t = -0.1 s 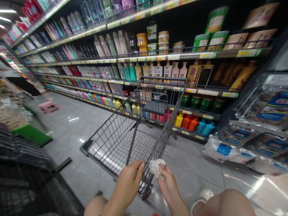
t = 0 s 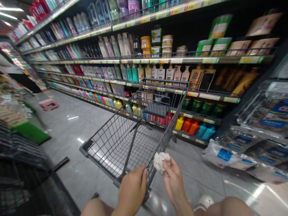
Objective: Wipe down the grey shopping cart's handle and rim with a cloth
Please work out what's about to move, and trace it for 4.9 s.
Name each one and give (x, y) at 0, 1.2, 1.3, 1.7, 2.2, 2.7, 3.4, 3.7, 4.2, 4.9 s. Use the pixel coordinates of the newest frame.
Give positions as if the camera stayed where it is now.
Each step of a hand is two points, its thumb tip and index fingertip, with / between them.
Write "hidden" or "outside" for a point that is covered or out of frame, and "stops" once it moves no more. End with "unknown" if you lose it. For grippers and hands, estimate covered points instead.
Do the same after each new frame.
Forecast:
grey wire shopping cart: (137, 133) (136, 132) (136, 132) (136, 133) (137, 135) (143, 134) (149, 128) (150, 128) (147, 128) (146, 131)
crumpled white cloth: (161, 161) (169, 122) (169, 121) (164, 132) (150, 162) (170, 155) (169, 132) (173, 122) (170, 126) (165, 142)
left hand: (145, 170)/(148, 172) (145, 170)/(147, 177) (145, 170)/(147, 176) (145, 170)/(147, 178) (143, 168)/(146, 177) (156, 143)/(156, 148) (161, 140)/(159, 141) stops
right hand: (161, 162)/(160, 157) (170, 122)/(166, 122) (171, 121)/(167, 120) (166, 132)/(161, 132) (154, 163)/(147, 161) (171, 156)/(171, 151) (171, 132)/(169, 129) (175, 123)/(175, 120) (169, 131)/(170, 121) (164, 146)/(163, 138)

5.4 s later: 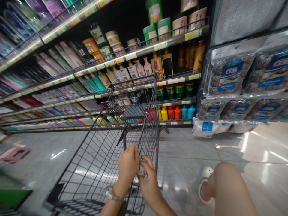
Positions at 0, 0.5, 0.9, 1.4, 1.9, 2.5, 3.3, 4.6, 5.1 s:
crumpled white cloth: (142, 170) (153, 123) (149, 120) (148, 124) (149, 123) (143, 150) (138, 184) (153, 116) (149, 130)
right hand: (141, 174)/(134, 162) (151, 126)/(154, 119) (148, 122)/(147, 120) (152, 128)/(146, 126) (149, 126)/(145, 118) (143, 156)/(140, 144) (144, 190)/(132, 177) (154, 120)/(150, 115) (150, 135)/(146, 129)

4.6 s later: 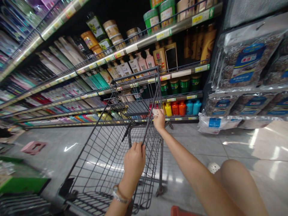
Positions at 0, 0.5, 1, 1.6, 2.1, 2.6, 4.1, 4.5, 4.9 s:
grey wire shopping cart: (124, 139) (122, 142) (115, 154) (103, 156) (104, 151) (104, 151) (105, 155) (108, 151) (110, 149)
crumpled white cloth: (156, 113) (152, 127) (143, 144) (138, 147) (145, 133) (155, 119) (144, 153) (148, 145) (159, 129)
left hand: (143, 145)/(142, 144) (141, 147)/(141, 143) (123, 170)/(125, 163) (108, 182)/(109, 176) (129, 154)/(128, 147) (132, 159)/(128, 148) (130, 174)/(128, 162) stops
right hand: (157, 116)/(153, 111) (153, 132)/(149, 126) (146, 149)/(140, 142) (141, 150)/(134, 144) (146, 135)/(142, 131) (155, 120)/(152, 117) (149, 159)/(140, 156) (154, 148)/(145, 145) (164, 134)/(156, 130)

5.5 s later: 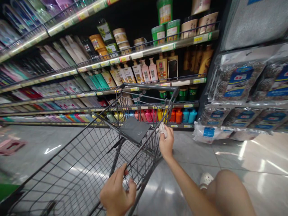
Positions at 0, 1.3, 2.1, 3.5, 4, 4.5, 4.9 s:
grey wire shopping cart: (110, 153) (113, 146) (115, 151) (122, 147) (120, 149) (120, 150) (122, 147)
crumpled white cloth: (162, 129) (155, 121) (151, 138) (164, 147) (168, 143) (182, 126) (177, 134)
left hand: (127, 176)/(126, 164) (143, 149)/(142, 143) (138, 149)/(136, 153) (153, 142)/(148, 142) stops
right hand: (163, 134)/(163, 125) (160, 126)/(153, 117) (157, 144)/(149, 132) (165, 153)/(163, 144) (166, 143)/(165, 141) (182, 128)/(182, 124) (175, 137)/(175, 131)

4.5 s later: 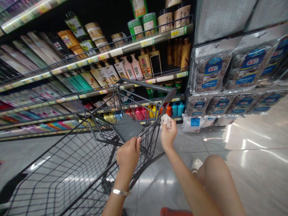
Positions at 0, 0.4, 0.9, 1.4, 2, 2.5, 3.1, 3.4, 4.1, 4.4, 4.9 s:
grey wire shopping cart: (104, 153) (106, 149) (106, 150) (102, 154) (102, 154) (105, 151) (107, 148) (107, 147) (104, 152) stops
crumpled white cloth: (166, 121) (162, 129) (158, 144) (159, 135) (161, 127) (157, 141) (154, 157) (155, 156) (159, 140) (158, 141) (153, 146)
right hand: (165, 122)/(166, 118) (161, 132)/(161, 126) (156, 145)/(156, 143) (157, 136)/(156, 133) (157, 128)/(157, 127) (155, 142)/(154, 140) (153, 157)/(152, 156) (153, 159)/(153, 159) (157, 141)/(158, 136) (156, 143)/(156, 140) (152, 149)/(150, 144)

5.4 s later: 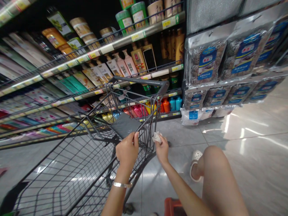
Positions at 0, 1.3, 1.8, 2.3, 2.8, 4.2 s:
grey wire shopping cart: (104, 151) (102, 150) (103, 148) (101, 150) (94, 164) (100, 149)
crumpled white cloth: (157, 137) (148, 139) (145, 156) (144, 156) (144, 138) (141, 152)
left hand: (136, 134)/(135, 137) (135, 129)/(134, 133) (134, 129)/(133, 133) (133, 128)/(133, 133) (120, 146)/(118, 143) (119, 146)/(120, 149)
right hand: (157, 142)/(156, 136) (146, 140)/(145, 136) (143, 158)/(143, 156) (142, 154)/(142, 156) (142, 139)/(143, 137) (138, 156)/(142, 147)

